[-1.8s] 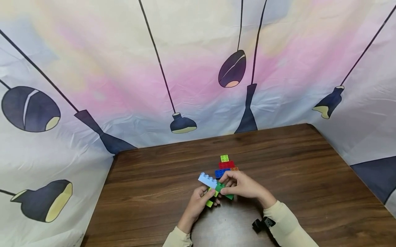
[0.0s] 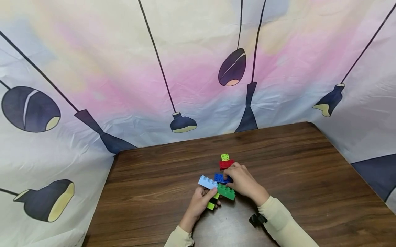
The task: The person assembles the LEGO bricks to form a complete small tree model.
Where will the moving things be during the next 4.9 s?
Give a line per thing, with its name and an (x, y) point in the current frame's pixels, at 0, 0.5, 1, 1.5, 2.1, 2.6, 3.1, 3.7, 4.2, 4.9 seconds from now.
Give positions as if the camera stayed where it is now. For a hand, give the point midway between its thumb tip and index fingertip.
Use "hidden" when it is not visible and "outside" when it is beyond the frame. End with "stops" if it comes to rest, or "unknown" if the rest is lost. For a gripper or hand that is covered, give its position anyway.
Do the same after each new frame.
dark blue LEGO brick: (221, 178) (220, 175) (216, 175) (214, 176) (214, 178) stops
right hand: (220, 184) (218, 179) (213, 177) (213, 178) (212, 180) (212, 181) (212, 182) (213, 182) (212, 183) (219, 178)

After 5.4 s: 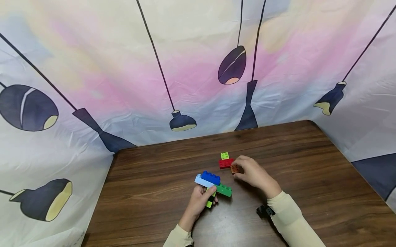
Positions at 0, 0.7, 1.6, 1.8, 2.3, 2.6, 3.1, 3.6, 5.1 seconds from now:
small orange LEGO brick: (235, 169) (234, 174) (229, 181) (227, 181) (223, 182) (223, 181) stops
right hand: (228, 172) (229, 176) (224, 182) (222, 182) (218, 184) (216, 189) (214, 187) stops

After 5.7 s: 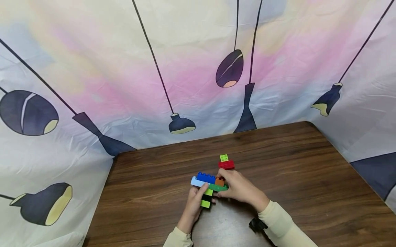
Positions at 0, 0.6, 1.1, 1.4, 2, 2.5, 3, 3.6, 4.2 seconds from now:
small orange LEGO brick: (220, 182) (219, 183) (220, 184) (222, 185) (223, 187) (223, 189) stops
red LEGO brick: (226, 165) (226, 165) (223, 166) (228, 170) (226, 174) (219, 173) (217, 177) stops
right hand: (212, 188) (220, 165) (224, 170) (225, 176) (221, 176) (216, 174) (213, 180) stops

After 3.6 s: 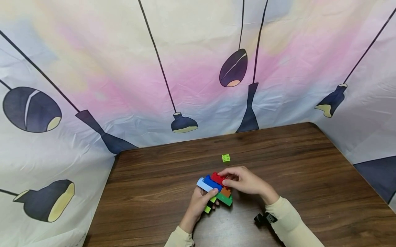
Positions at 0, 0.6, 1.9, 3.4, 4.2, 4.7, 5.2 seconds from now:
small lime green LEGO brick: (226, 158) (226, 158) (226, 158) (229, 167) (226, 174) (220, 172) (221, 175)
right hand: (216, 181) (215, 179) (214, 182) (222, 171) (220, 174) (216, 171) (216, 175)

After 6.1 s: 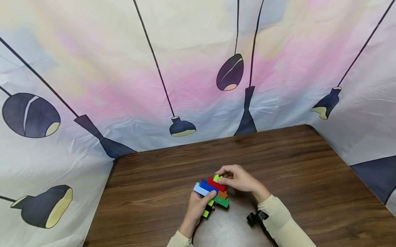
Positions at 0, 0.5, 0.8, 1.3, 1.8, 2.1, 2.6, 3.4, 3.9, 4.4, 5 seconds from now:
LEGO tree model with striped trunk: (212, 195) (211, 194) (209, 192) (223, 191) (228, 197) (228, 195) (228, 193) (226, 189) (226, 189) stops
dark blue LEGO brick: (209, 187) (208, 186) (205, 185) (218, 186) (223, 193) (223, 191) (222, 188) (221, 184) stops
small orange LEGO brick: (222, 195) (222, 192) (219, 189) (232, 185) (238, 188) (238, 187) (236, 185) (234, 181) stops
red LEGO brick: (216, 185) (215, 183) (211, 180) (223, 179) (228, 187) (227, 185) (226, 182) (224, 177) stops
small lime green LEGO brick: (217, 178) (216, 176) (212, 173) (221, 172) (226, 180) (226, 178) (225, 175) (223, 171) stops
right hand: (212, 180) (211, 175) (213, 188) (225, 183) (232, 190) (232, 188) (231, 186) stops

